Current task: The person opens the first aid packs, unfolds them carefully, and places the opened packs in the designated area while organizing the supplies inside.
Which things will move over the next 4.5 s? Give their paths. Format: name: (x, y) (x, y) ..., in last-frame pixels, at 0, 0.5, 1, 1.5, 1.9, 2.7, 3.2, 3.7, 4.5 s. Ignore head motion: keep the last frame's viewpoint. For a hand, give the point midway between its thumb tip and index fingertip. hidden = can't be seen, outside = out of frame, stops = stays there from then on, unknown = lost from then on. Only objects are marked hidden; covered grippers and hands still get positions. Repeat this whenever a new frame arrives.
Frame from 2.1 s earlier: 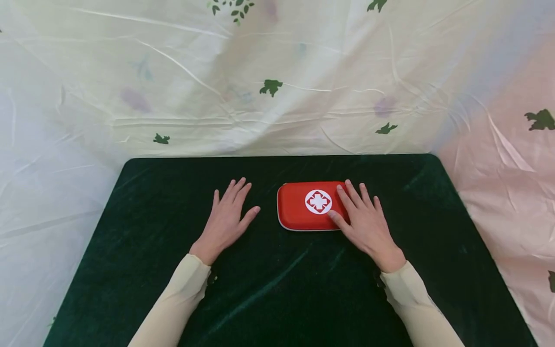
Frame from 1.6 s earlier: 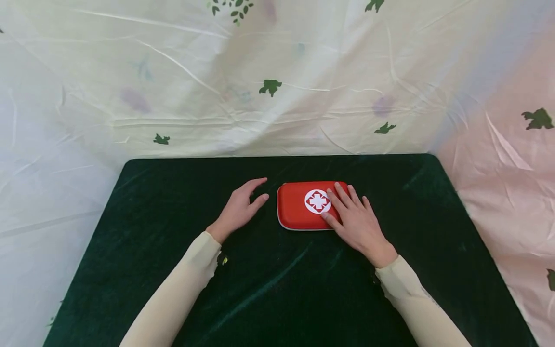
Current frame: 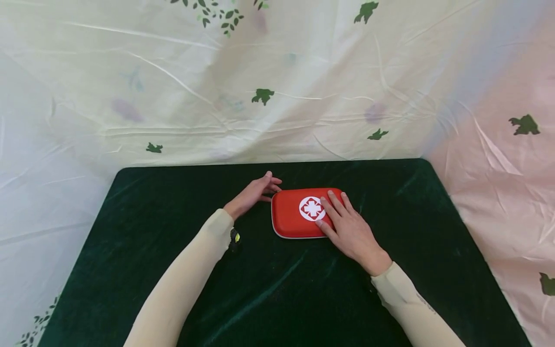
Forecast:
left hand: (277, 177) (275, 191) (277, 192) (273, 192) (271, 194) (268, 201) (266, 204) (263, 207) (264, 217)

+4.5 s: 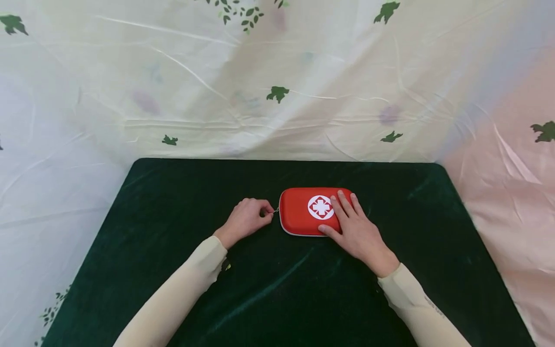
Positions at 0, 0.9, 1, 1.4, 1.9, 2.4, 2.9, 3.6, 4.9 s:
left hand: (273, 214) (274, 222) (274, 223) (274, 225) (275, 229) (277, 233) (280, 235) (282, 235) (271, 209)

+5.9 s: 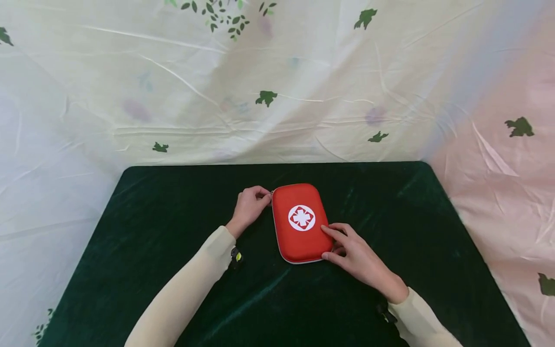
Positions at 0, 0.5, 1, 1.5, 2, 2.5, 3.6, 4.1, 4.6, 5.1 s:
left hand: (272, 196) (275, 197) (275, 197) (274, 196) (272, 198) (271, 199) (270, 209) (270, 212) (271, 216) (271, 219)
right hand: (323, 242) (323, 235) (310, 221) stops

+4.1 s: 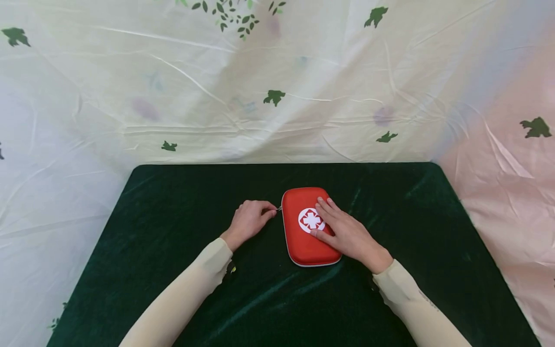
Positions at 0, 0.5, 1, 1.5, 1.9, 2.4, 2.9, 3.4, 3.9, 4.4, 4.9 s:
left hand: (277, 212) (277, 215) (278, 219) (278, 221) (278, 222) (278, 224) (279, 227) (279, 230) (280, 235) (280, 242) (281, 247)

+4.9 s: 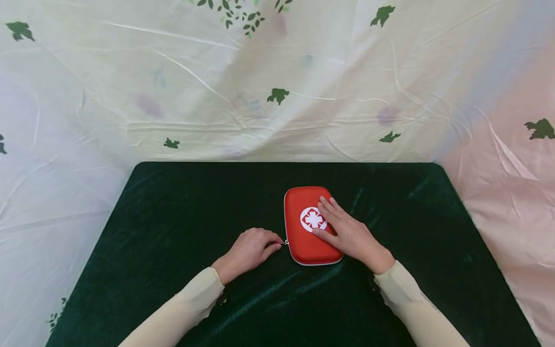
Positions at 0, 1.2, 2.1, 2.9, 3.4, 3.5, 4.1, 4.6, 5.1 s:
left hand: (283, 246) (285, 255) (289, 263) (282, 254) (275, 244) (273, 241) (272, 222) (276, 207) (281, 198)

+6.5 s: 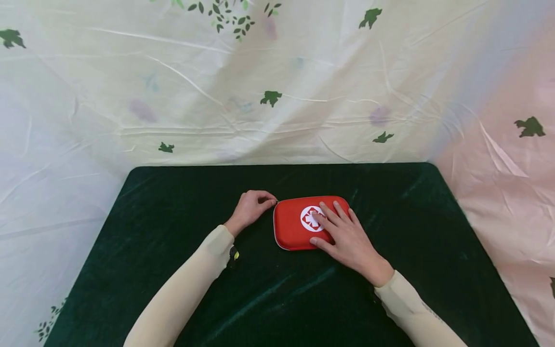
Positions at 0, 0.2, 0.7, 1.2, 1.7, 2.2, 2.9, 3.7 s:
left hand: (276, 201) (276, 201) (274, 201) (272, 202) (270, 205) (269, 208) (268, 216) (268, 222)

